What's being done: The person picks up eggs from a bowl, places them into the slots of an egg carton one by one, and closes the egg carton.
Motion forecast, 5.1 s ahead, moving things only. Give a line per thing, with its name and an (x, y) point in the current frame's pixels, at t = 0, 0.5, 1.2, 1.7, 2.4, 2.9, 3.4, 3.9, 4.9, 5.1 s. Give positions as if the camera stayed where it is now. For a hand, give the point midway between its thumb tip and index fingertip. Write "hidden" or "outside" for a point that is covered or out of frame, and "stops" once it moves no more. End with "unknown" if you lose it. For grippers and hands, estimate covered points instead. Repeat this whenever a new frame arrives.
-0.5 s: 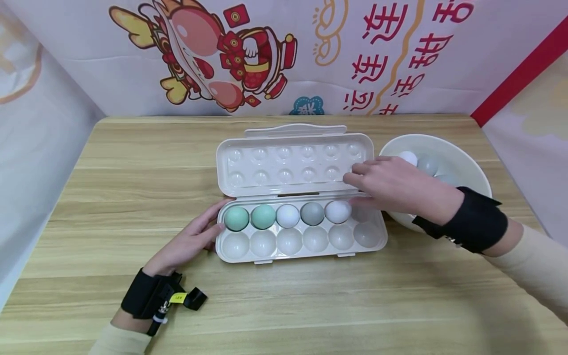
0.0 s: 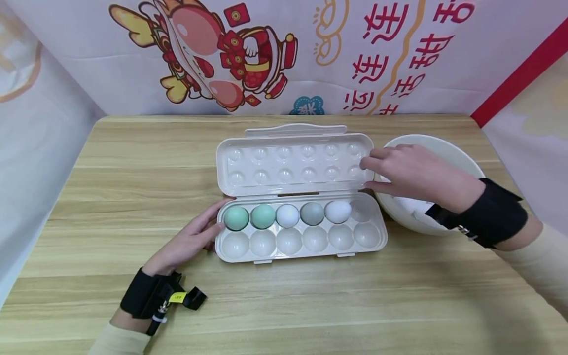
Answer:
white egg: (405, 164) (405, 164) (405, 164) (403, 168) (401, 167) (401, 169) (401, 169) (401, 172) (389, 173) (387, 173)
right hand: (361, 182) (378, 172) (391, 176) (391, 175) (391, 174) (391, 176) (389, 177) (389, 180) (379, 179) (376, 180)

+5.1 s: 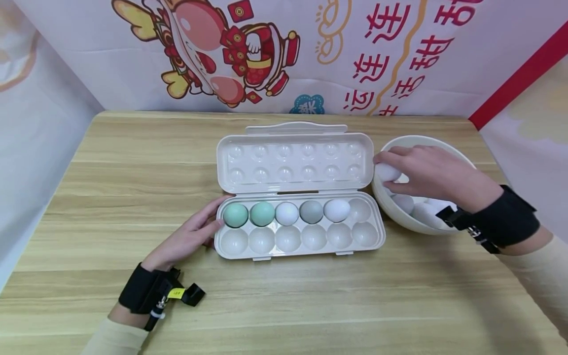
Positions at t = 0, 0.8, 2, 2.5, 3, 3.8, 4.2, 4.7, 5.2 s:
white egg: (388, 171) (370, 186) (362, 204) (361, 206) stops
right hand: (375, 178) (357, 192) (352, 211) (352, 208) (350, 211) (351, 211) (352, 210) (354, 208) (373, 188)

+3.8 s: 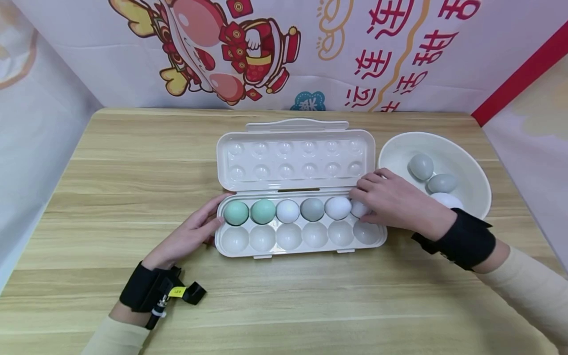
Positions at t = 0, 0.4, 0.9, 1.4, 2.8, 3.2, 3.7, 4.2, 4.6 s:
right hand: (353, 210) (353, 209) (356, 207) (375, 187) (406, 170) (409, 171) (406, 174) stops

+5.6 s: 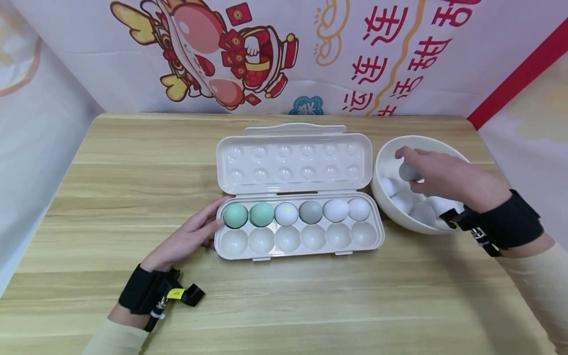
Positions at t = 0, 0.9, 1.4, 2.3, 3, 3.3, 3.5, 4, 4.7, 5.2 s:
grey-green egg: (410, 172) (394, 175) (374, 180) (338, 195) (301, 213) (286, 219) (274, 222) (237, 239) (232, 244) hidden
right hand: (397, 176) (383, 181) (364, 186) (329, 200) (294, 214) (277, 220) (269, 222) (234, 232) (224, 241) (220, 241)

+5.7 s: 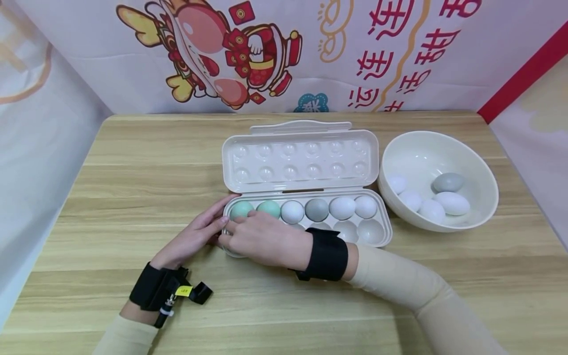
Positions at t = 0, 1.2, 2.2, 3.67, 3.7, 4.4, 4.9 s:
right hand: (228, 241) (261, 217) (312, 175) (390, 156) (390, 157) (391, 169) (384, 177)

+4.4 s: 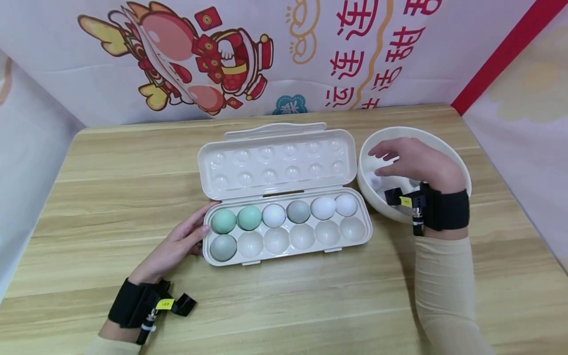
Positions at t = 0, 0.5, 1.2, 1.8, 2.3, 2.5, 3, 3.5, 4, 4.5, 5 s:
white egg: (376, 180) (376, 180) (372, 177) (372, 166) (371, 164) (369, 165) (357, 172) (337, 184) (320, 186) (302, 200) (276, 216)
right hand: (367, 167) (362, 175) (362, 176) (364, 170) (366, 169) (364, 170) (351, 177) (333, 187) (317, 190) (297, 202) (272, 220)

